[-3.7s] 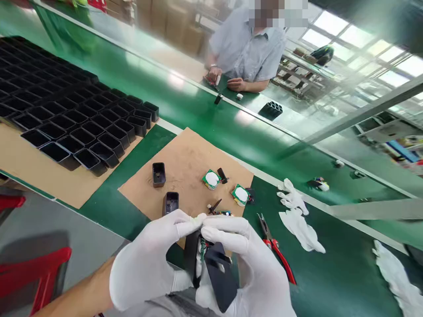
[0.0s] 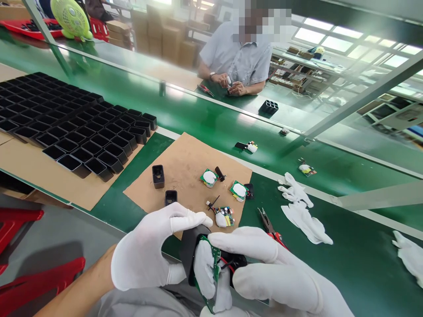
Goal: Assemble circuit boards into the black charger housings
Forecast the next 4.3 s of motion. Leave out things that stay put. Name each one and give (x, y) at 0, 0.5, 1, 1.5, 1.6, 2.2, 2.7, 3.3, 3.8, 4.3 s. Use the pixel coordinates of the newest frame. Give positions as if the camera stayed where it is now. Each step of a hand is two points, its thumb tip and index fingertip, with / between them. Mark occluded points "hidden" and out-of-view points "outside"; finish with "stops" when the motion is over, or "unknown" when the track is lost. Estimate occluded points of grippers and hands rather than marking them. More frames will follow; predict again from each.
black charger housing: (191, 252) (190, 252) (190, 251) (189, 250) (189, 250) (191, 253) (195, 254) (193, 248) (192, 231) (192, 237)
green circuit board with black plug cap: hidden hidden (207, 266) (204, 261) (203, 261) (200, 256) (199, 255) (196, 251) (195, 234) (193, 240)
left hand: (188, 256)/(213, 219) (188, 258)/(212, 218) (188, 256)/(209, 219) (188, 255)/(208, 215) (189, 255)/(208, 215) (193, 258)/(210, 223) (190, 256)/(208, 217) (192, 252)/(204, 217) (188, 237)/(195, 202) (191, 245)/(198, 208)

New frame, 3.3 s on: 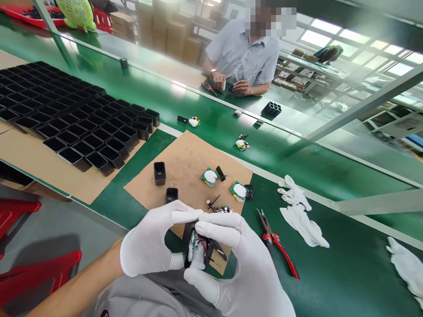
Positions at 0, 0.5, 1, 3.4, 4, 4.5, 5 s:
black charger housing: (194, 246) (193, 229) (193, 235) hidden (150, 200) (171, 247) (230, 238)
green circuit board with black plug cap: (198, 249) (197, 232) (195, 238) hidden (151, 200) (184, 237) hidden
circuit board with yellow transformer and plug cap: (242, 144) (242, 144) (242, 144) (188, 108) (185, 151) stops
left hand: (192, 250)/(206, 216) (189, 235)/(197, 200) (191, 243)/(200, 207) unknown
right hand: (191, 259)/(198, 225) (187, 242)/(207, 212) (227, 259)/(208, 222) (184, 108)/(191, 110) (168, 192)/(173, 174) (176, 259)/(189, 249) (238, 236)/(218, 226)

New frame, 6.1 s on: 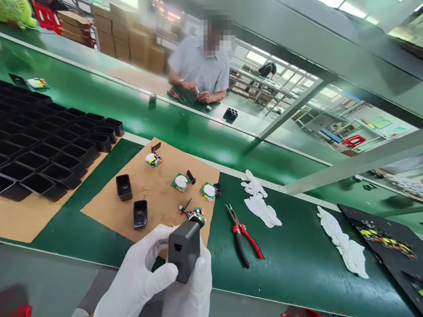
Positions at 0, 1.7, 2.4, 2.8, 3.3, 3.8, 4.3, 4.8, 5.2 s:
black charger housing: (184, 250) (170, 244) (168, 246) (171, 247) (179, 244) (177, 247) stops
black tweezers: hidden (205, 262) (198, 262) (200, 266) (214, 270) (210, 272) (207, 271) (198, 267) (199, 266)
left hand: (182, 264)/(183, 235) (176, 256)/(159, 227) (169, 254)/(156, 231) (171, 252)/(160, 231) (183, 249)/(174, 231) (181, 257)/(168, 232) (178, 258)/(163, 233) unknown
right hand: (201, 256)/(187, 235) (207, 258)/(196, 248) (189, 249)/(177, 233) (189, 250)/(178, 235) (209, 265)/(196, 252) (206, 265)/(196, 262) (202, 263)/(193, 258) (188, 251)/(175, 250) (188, 250)/(177, 249)

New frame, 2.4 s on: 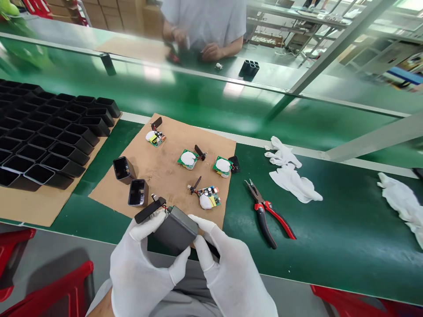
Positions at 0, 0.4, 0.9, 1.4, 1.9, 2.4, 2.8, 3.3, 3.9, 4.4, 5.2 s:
black charger housing: (176, 230) (179, 231) (187, 229) (185, 232) (184, 234) (184, 233) (185, 233) (184, 234) (188, 229) (196, 235) (187, 231)
black tweezers: (211, 248) (214, 252) (229, 261) (223, 262) (220, 259) (211, 252) (212, 251) (212, 253) (225, 258) (254, 276) (228, 257)
left hand: (179, 238)/(160, 215) (181, 237)/(164, 215) (190, 235)/(181, 214) (190, 243)/(175, 216) (188, 243)/(171, 216) unknown
right hand: (200, 234)/(186, 216) (201, 234)/(188, 218) (224, 254)/(207, 238) (220, 253)/(208, 250) (217, 249)/(205, 244) (200, 235)/(186, 233) (199, 234)/(188, 232) (198, 236)/(187, 231) (213, 247)/(201, 234) (237, 254)/(227, 241) (217, 238)/(211, 213)

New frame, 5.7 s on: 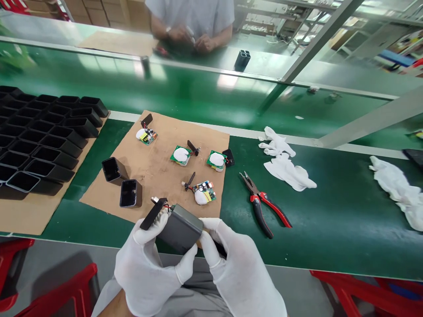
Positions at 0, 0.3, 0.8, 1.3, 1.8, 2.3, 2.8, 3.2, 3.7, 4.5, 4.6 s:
black charger housing: (181, 229) (184, 227) (185, 221) (160, 215) (154, 207) (161, 208) (162, 208) (164, 206) (167, 205) (191, 205) (196, 211)
green circuit board with black plug cap: hidden hidden hidden (162, 213) (157, 203) (166, 205) (167, 207) (168, 204) (171, 201) hidden hidden
black tweezers: (218, 247) (223, 247) (232, 216) (238, 221) stops
left hand: (185, 234)/(165, 217) (190, 234)/(171, 212) (179, 221)/(184, 210) (162, 215)/(157, 204) (147, 232)/(141, 211) (98, 208)/(89, 196) (106, 208)/(94, 197) (108, 211)/(95, 199) stops
right hand: (204, 229)/(192, 230) (213, 236)/(198, 229) (229, 207)/(228, 197) (184, 244)/(182, 225) (160, 214)/(152, 197) (167, 217)/(164, 203) (169, 217)/(167, 204) (170, 215)/(166, 201) (172, 212)/(165, 201) (197, 211)/(195, 190) (204, 214)/(187, 195)

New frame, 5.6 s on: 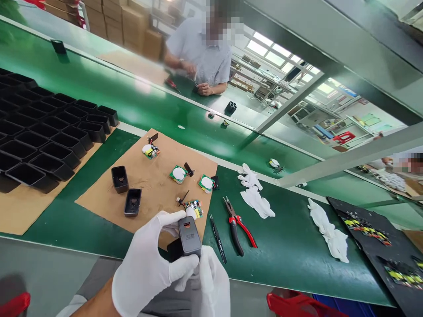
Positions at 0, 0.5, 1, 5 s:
black charger housing: (187, 239) (205, 241) (196, 230) (92, 178)
green circuit board with black plug cap: hidden hidden (194, 229) (175, 219)
left hand: (187, 247)/(188, 215) (199, 252)/(204, 218) (193, 225)/(195, 227) (114, 185)/(103, 159)
right hand: (202, 248)/(182, 257) (208, 266)/(207, 257) (236, 230)/(241, 239) unknown

